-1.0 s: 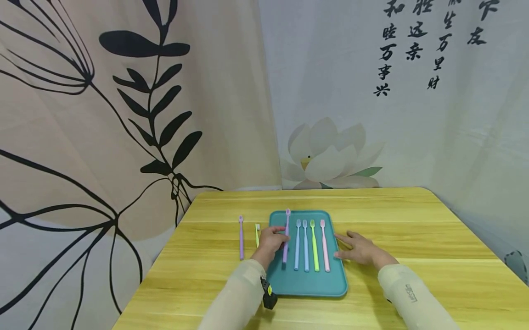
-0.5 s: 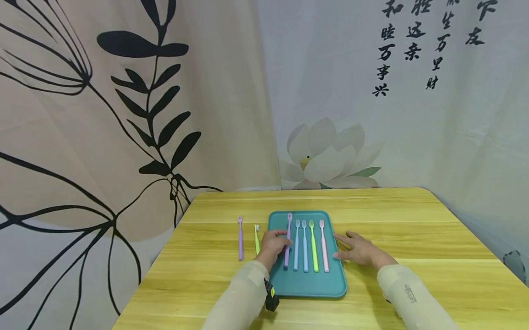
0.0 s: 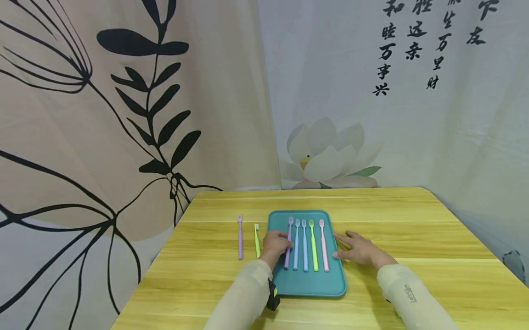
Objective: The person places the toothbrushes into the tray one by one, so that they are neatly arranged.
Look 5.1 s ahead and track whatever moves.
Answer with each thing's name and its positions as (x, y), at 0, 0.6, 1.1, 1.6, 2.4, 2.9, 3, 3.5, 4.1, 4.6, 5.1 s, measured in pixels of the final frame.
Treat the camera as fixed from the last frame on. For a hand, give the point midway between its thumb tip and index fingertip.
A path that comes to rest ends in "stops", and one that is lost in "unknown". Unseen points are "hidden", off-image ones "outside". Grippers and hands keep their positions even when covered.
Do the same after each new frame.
left hand: (285, 241) (285, 242) (281, 236) (276, 229) (262, 220) (253, 218) (251, 218) (237, 221) (233, 231) (236, 235) (236, 237)

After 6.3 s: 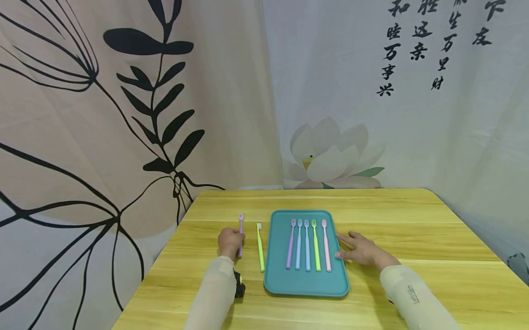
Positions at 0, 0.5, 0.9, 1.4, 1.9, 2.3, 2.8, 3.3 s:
purple toothbrush: (241, 237) (241, 234) (245, 230) (248, 226) (253, 223) (258, 221) (265, 222) (269, 223)
left hand: (238, 236) (238, 233) (242, 229) (244, 226) (249, 222) (254, 220) (262, 220) (266, 222)

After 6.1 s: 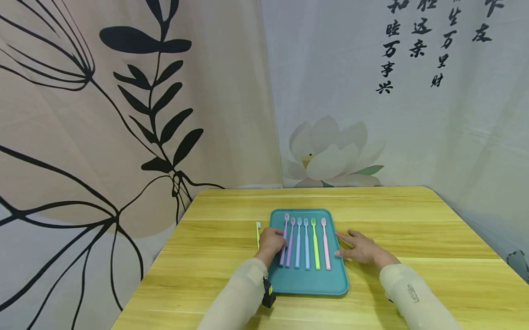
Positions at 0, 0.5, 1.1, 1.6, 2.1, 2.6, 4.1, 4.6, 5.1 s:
lime green toothbrush: (258, 238) (258, 238) (258, 238) (258, 238) (258, 238) (258, 238) (255, 250) (252, 250) (250, 247)
left hand: (280, 239) (280, 241) (273, 230) (266, 225) (254, 224) (252, 232) (255, 243) stops

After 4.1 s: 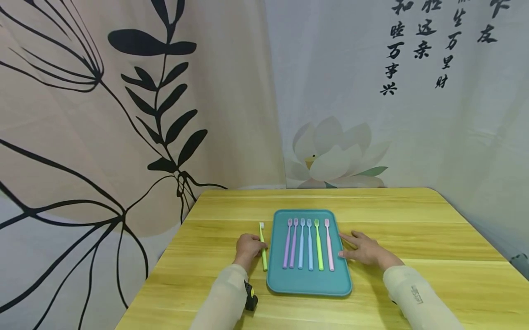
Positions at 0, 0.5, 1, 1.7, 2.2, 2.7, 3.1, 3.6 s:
lime green toothbrush: (263, 247) (262, 246) (260, 244) (263, 234) (269, 233) (275, 236) stops
left hand: (259, 243) (258, 243) (257, 240) (259, 228) (266, 227) (273, 230) (273, 232) (273, 235)

